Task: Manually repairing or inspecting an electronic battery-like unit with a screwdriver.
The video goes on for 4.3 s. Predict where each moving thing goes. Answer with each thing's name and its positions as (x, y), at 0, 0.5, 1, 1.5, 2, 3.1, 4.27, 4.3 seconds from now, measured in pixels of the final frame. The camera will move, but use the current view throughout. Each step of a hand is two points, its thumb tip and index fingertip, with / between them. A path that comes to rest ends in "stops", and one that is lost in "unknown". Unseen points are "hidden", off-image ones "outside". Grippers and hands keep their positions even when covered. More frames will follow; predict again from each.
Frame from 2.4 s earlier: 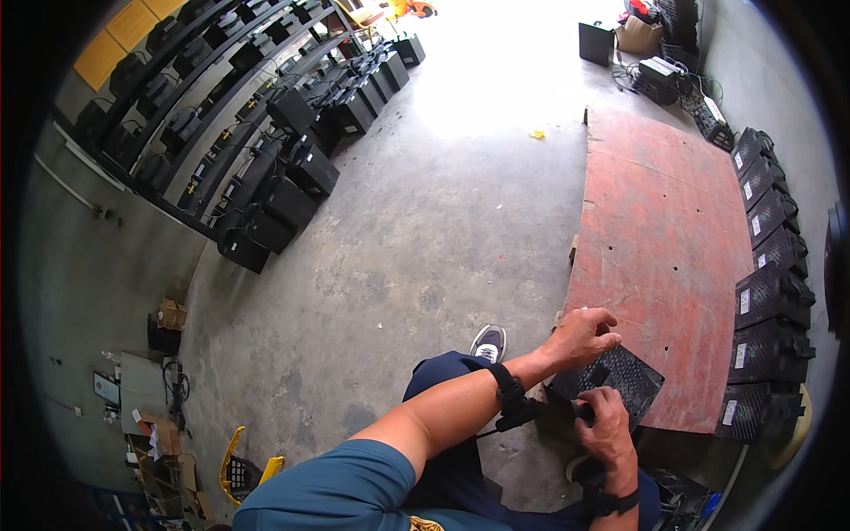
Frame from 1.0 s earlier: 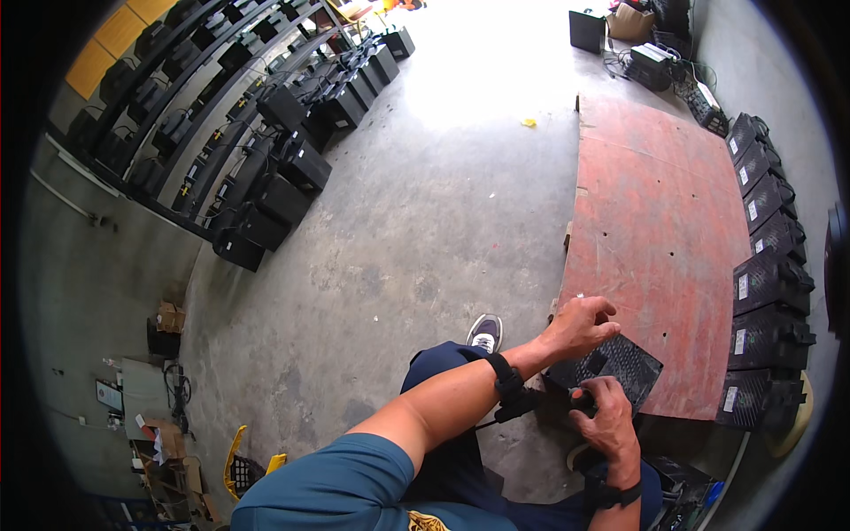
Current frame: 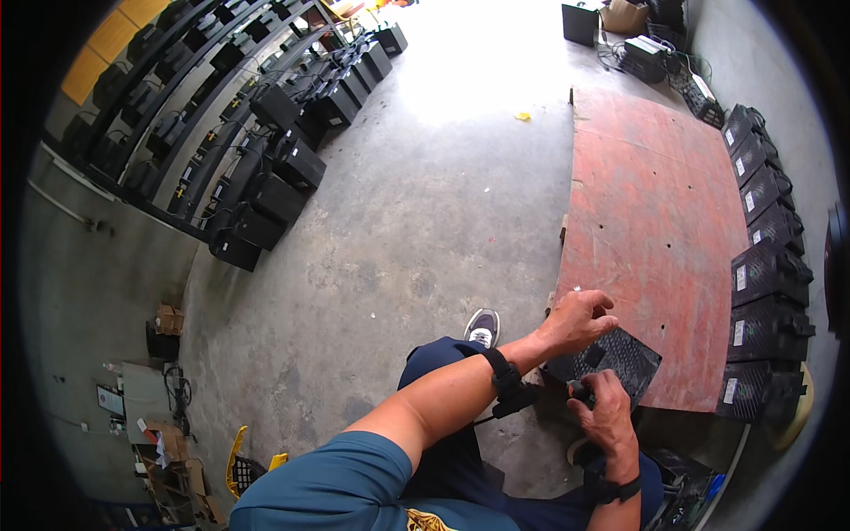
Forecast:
left hand: (612, 321)/(606, 306) (612, 321)/(606, 306) (599, 316)/(594, 303) (598, 315)/(593, 301) (603, 314)/(597, 303) (607, 312)/(600, 300) (601, 291)/(601, 292) (601, 291)/(601, 292)
right hand: (579, 405)/(584, 383) (575, 406)/(582, 383) (566, 402)/(565, 381) (567, 401)/(566, 378) (568, 404)/(577, 380) stops

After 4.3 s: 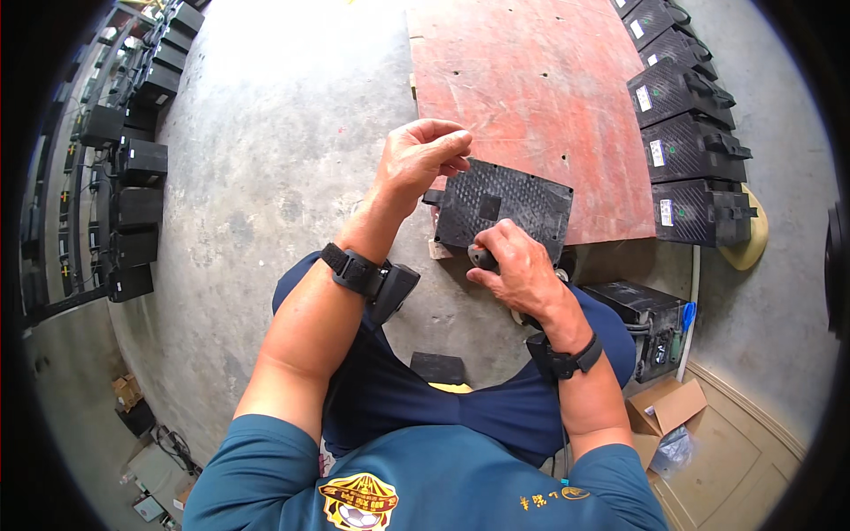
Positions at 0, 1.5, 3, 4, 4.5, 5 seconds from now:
black and orange screwdriver: (481, 256) (478, 257) (503, 248) (612, 212) (587, 230) (513, 200)
left hand: (463, 133)/(466, 135) (459, 139)/(462, 137) (471, 140)/(469, 140) (483, 185)/(486, 181) (458, 161)/(457, 167) (503, 189)/(503, 200)
right hand: (487, 269)/(479, 241) (470, 277)/(473, 244) (501, 263)/(506, 234) (652, 227)/(647, 205) (589, 211)/(586, 206) (508, 207)/(512, 198)

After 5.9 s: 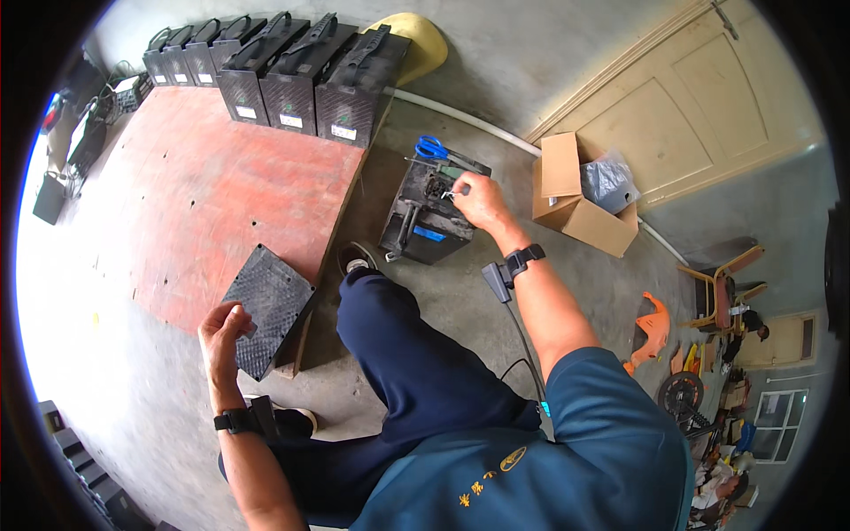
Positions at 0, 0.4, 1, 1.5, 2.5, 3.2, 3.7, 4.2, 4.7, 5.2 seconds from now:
black and orange screwdriver: (464, 190) (468, 195) (417, 129) (250, 306) (245, 307) (255, 346) (260, 340) hidden hidden hidden
left hand: (235, 305)/(239, 303) (241, 312)/(244, 309) (213, 306)/(220, 308) (191, 348)/(195, 348) (195, 343)/(197, 342) (194, 348)/(196, 346) (194, 348)/(197, 347) (196, 347)/(198, 345) (198, 345)/(200, 344) (203, 325)/(201, 325)
right hand: (455, 195)/(454, 190) (463, 199)/(462, 194) (384, 128)/(383, 115) (238, 299)/(234, 294) (236, 315)/(235, 309) (258, 352)/(254, 355) (263, 362)/(259, 345) (274, 358)/(276, 339) (278, 352)/(277, 342) (274, 341)/(282, 316)

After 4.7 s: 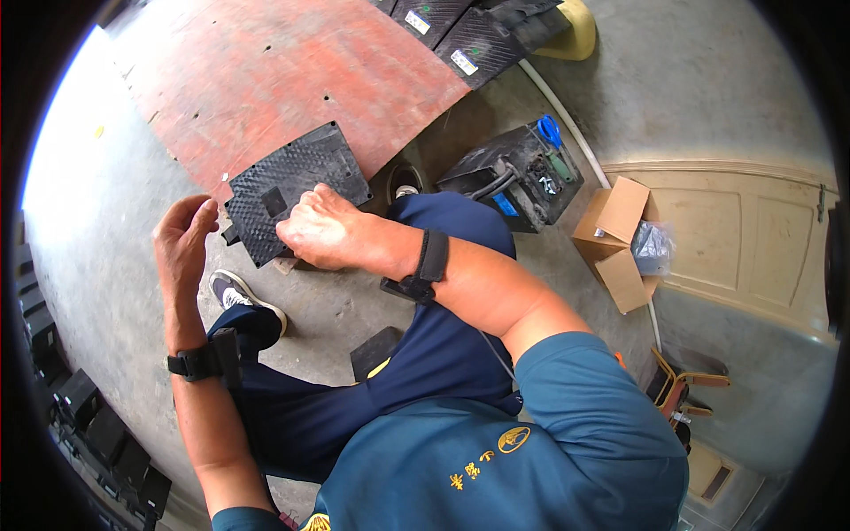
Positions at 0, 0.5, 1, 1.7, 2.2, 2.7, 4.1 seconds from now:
left hand: (202, 203)/(204, 201) (222, 182)/(218, 180) (241, 189)/(239, 185) (239, 185)/(237, 181) (243, 181)/(240, 179) stops
right hand: (294, 247)/(297, 235) (296, 233)/(318, 209) (331, 237)/(330, 213) (309, 221)/(329, 199) (319, 239)/(324, 214) (311, 227)/(336, 200) (320, 231)/(331, 206)

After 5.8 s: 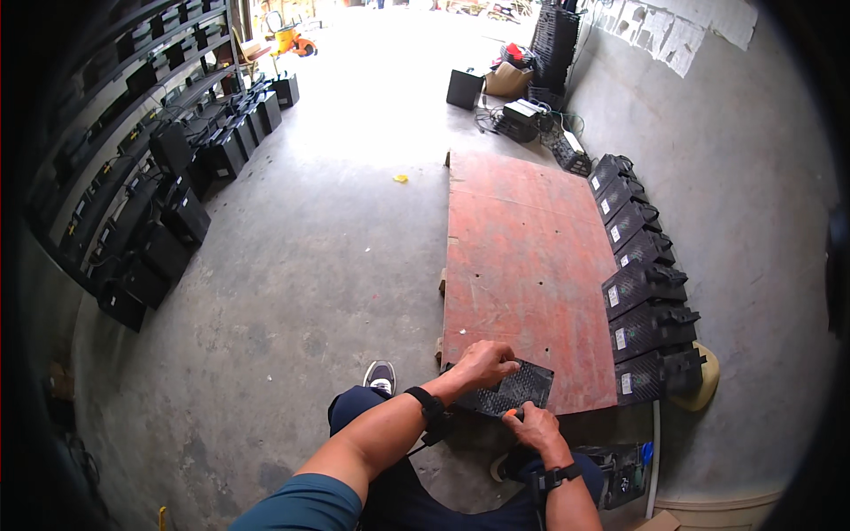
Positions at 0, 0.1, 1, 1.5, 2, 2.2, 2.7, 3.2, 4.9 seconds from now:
black and orange screwdriver: (515, 414) (514, 414) (510, 416) (514, 415) (503, 419) stops
right hand: (504, 419)/(523, 413) (503, 419)/(521, 414) (503, 424)/(514, 414) (501, 417)/(523, 413) (499, 427)/(508, 417) stops

